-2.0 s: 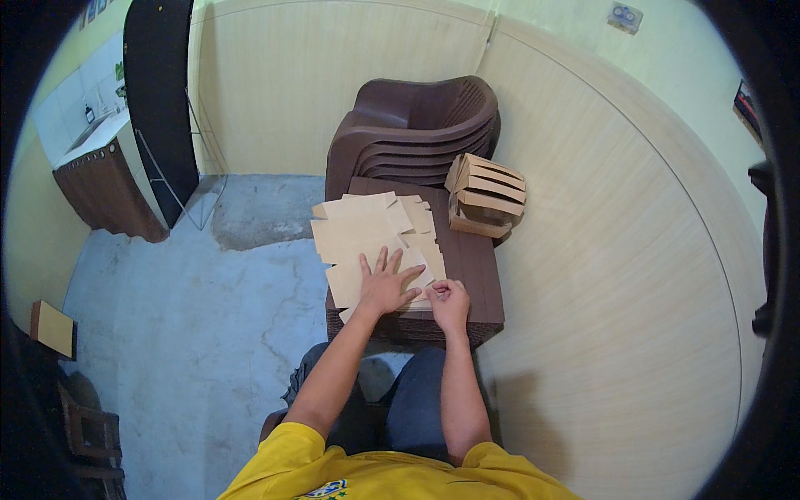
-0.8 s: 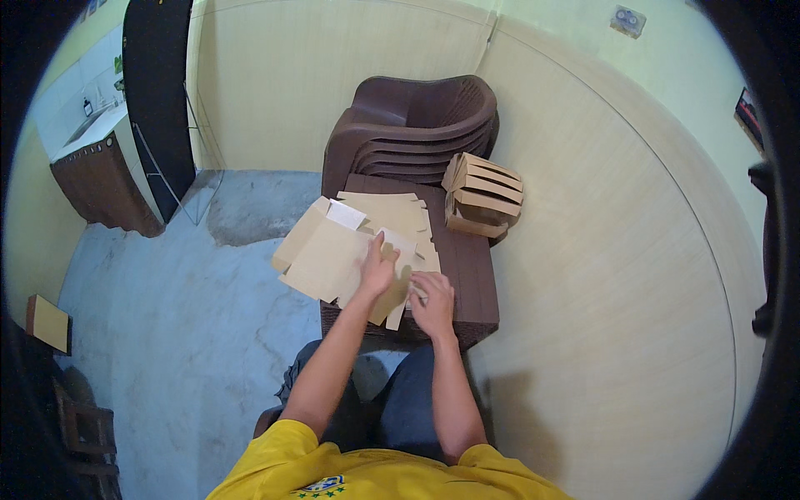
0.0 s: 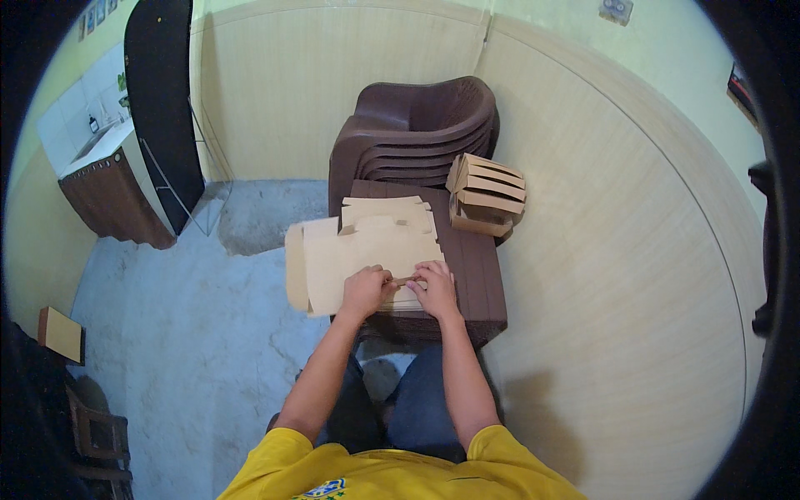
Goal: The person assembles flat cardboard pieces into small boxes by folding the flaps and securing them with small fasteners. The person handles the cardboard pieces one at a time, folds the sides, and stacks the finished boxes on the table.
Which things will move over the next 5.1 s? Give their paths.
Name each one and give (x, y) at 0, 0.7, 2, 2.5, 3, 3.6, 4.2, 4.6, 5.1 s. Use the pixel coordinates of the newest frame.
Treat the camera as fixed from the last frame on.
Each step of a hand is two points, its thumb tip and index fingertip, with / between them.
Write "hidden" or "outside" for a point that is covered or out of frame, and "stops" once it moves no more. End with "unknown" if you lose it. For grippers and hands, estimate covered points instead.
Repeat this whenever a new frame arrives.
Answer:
brown cardboard box blank: (362, 266) (349, 293) (367, 305) (365, 304) (355, 304) (364, 267) (362, 262) stops
left hand: (394, 285)/(387, 283) (388, 279)/(396, 259) (391, 280)/(390, 254) (392, 281)/(389, 254) (398, 286)/(400, 271) (404, 310)/(400, 273) (401, 298)/(397, 283) (395, 305)/(396, 293) (400, 318)/(388, 302)
right hand: (408, 286)/(414, 277) (405, 271)/(414, 256) (400, 257)/(412, 261) (401, 271)/(414, 275) (417, 265)/(419, 257) (415, 313)/(414, 299) (408, 292)/(414, 285) (403, 299)/(413, 288) (424, 297)/(419, 280)

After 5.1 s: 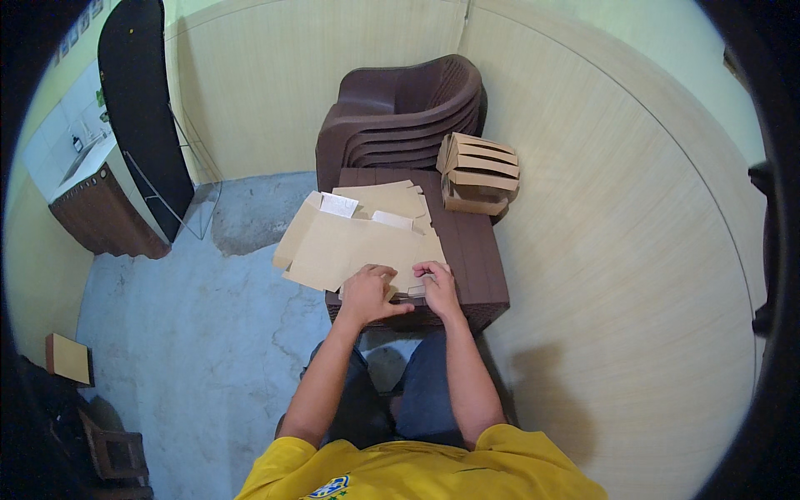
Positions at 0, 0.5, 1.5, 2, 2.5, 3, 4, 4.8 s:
brown cardboard box blank: (355, 250) (364, 246) (363, 244) (345, 247) (339, 256) (344, 258) (347, 258) (357, 256)
left hand: (399, 307)/(386, 292) (374, 312)/(369, 307) (363, 292)/(370, 279) (379, 297)/(378, 288) (394, 283)/(397, 266) (398, 272)/(396, 247) (405, 272)/(399, 244) (366, 305)/(355, 286)
right hand: (423, 283)/(416, 266) (420, 292)/(406, 270) (408, 274)/(421, 255) (406, 253)/(416, 227) (404, 249)/(412, 245) (404, 264)/(412, 263) (414, 273)/(422, 267) (384, 297)/(387, 283)

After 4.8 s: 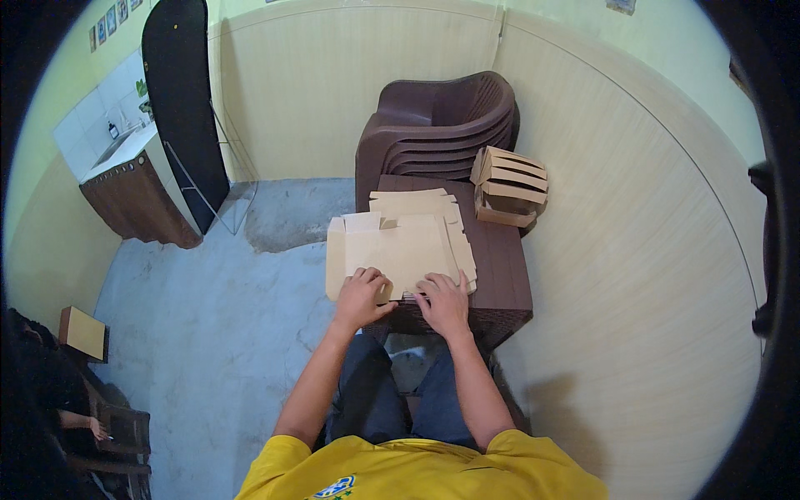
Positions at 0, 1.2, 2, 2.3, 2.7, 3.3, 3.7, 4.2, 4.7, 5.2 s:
brown cardboard box blank: (391, 256) (383, 272) (383, 272) (382, 270) (392, 265) (393, 266) (398, 269) stops
left hand: (396, 303)/(388, 285) (408, 270)/(404, 266) (406, 267)/(404, 264) (410, 273)/(404, 265) (422, 272)/(416, 256) (417, 268)/(418, 250) (424, 279)/(423, 263) (423, 278)/(421, 269) (400, 263)/(396, 258) (385, 301)/(378, 286)
right hand: (414, 298)/(418, 285) (419, 277)/(433, 273) (414, 274)/(431, 275) (419, 268)/(434, 267) (442, 285)/(457, 279) (422, 293)/(424, 286) (434, 288)/(443, 286) (429, 289)/(445, 286) (429, 274)/(443, 273) (438, 288)/(444, 278)

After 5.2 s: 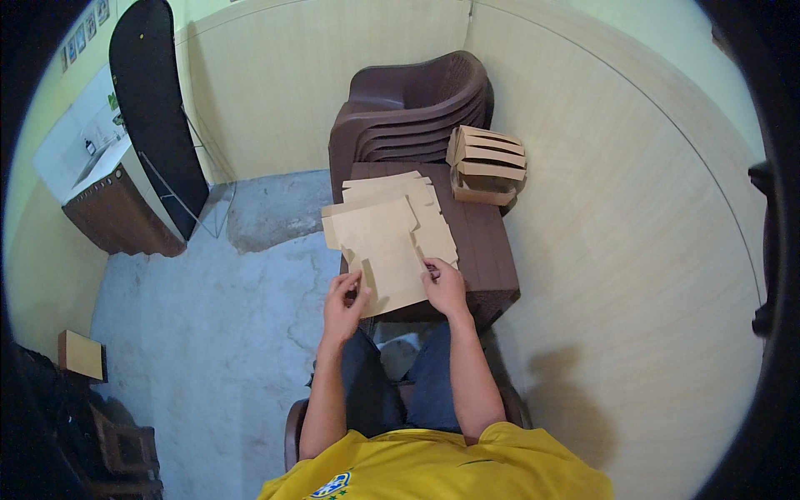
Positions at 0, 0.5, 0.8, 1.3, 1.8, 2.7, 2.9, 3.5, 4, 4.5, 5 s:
brown cardboard box blank: (380, 255) (390, 249) (390, 246) (383, 245) (379, 242) (379, 245) (379, 243) (368, 253) (369, 244) (364, 254) (357, 259)
left hand: (366, 291)/(358, 276) (373, 298)/(363, 277) (354, 288)/(340, 270) (433, 298)/(425, 275) (410, 280)/(406, 278) (409, 282)/(408, 276) (407, 280)/(409, 275) (401, 275)/(401, 273) (390, 299)/(380, 270) (405, 278)/(403, 274) (404, 294)/(403, 287)
right hand: (419, 274)/(425, 262) (446, 270)/(453, 260) (445, 275)/(454, 262) (432, 269)/(435, 272) (428, 267)/(432, 260) (416, 275)/(426, 262) (414, 278)/(421, 267) (410, 281)/(410, 272) (436, 251)/(442, 235) (424, 272)/(421, 265) (426, 269)/(426, 259)

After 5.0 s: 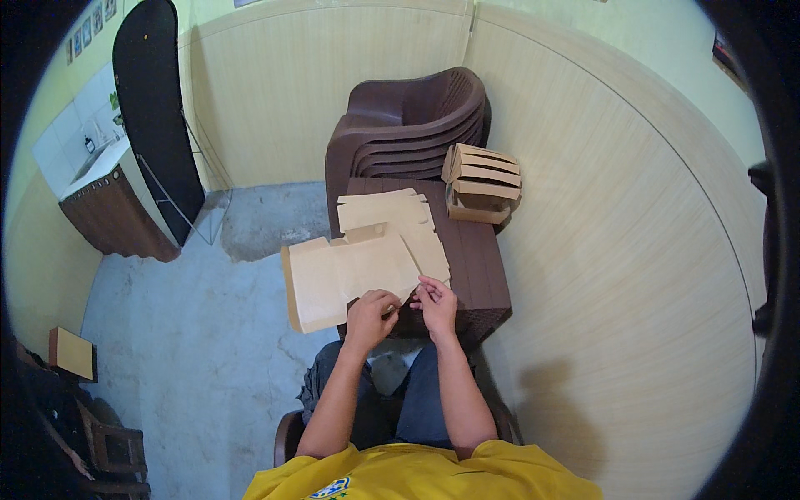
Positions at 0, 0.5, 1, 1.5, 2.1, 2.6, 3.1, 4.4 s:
brown cardboard box blank: (350, 275) (343, 287) (340, 289) (336, 288) (335, 288) (334, 289) (333, 296) (347, 316)
left hand: (396, 311)/(396, 304) (405, 295)/(402, 290) (402, 278)/(397, 277) (393, 287)/(393, 284) (393, 288)/(394, 283) (395, 284)/(395, 281) (397, 284)/(395, 282) (377, 305)/(373, 299)
right hand: (419, 286)/(419, 277) (409, 301)/(415, 279) (408, 291)/(416, 283) (404, 290)/(414, 282) (401, 289)/(412, 280) (402, 289)/(410, 281) (406, 286)/(413, 277) (389, 298)/(391, 294)

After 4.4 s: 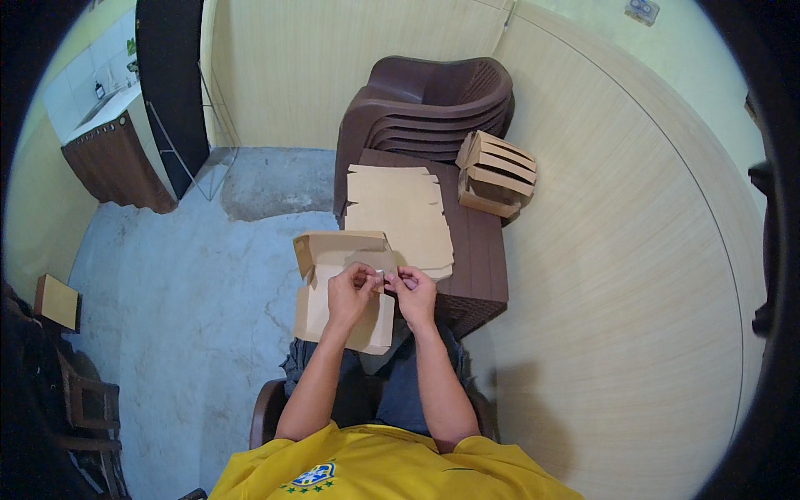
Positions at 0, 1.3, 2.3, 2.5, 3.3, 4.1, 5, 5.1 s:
brown cardboard box blank: (344, 287) (378, 263) (368, 244) (367, 249) (391, 256) (400, 266) (413, 264) (412, 265)
left hand: (376, 279)/(373, 274) (408, 280)/(400, 276) (399, 260)/(401, 258) (404, 263)/(405, 260) (365, 254)/(352, 238) (358, 266)/(352, 262) (365, 264)/(363, 260) (365, 264)/(363, 260)
right hand: (389, 275)/(391, 271) (430, 261)/(425, 262) (411, 269)/(411, 263) (412, 268)/(414, 262) (431, 262)/(434, 256) (412, 257)/(437, 242) (375, 262)/(376, 255) (376, 261)/(376, 254)

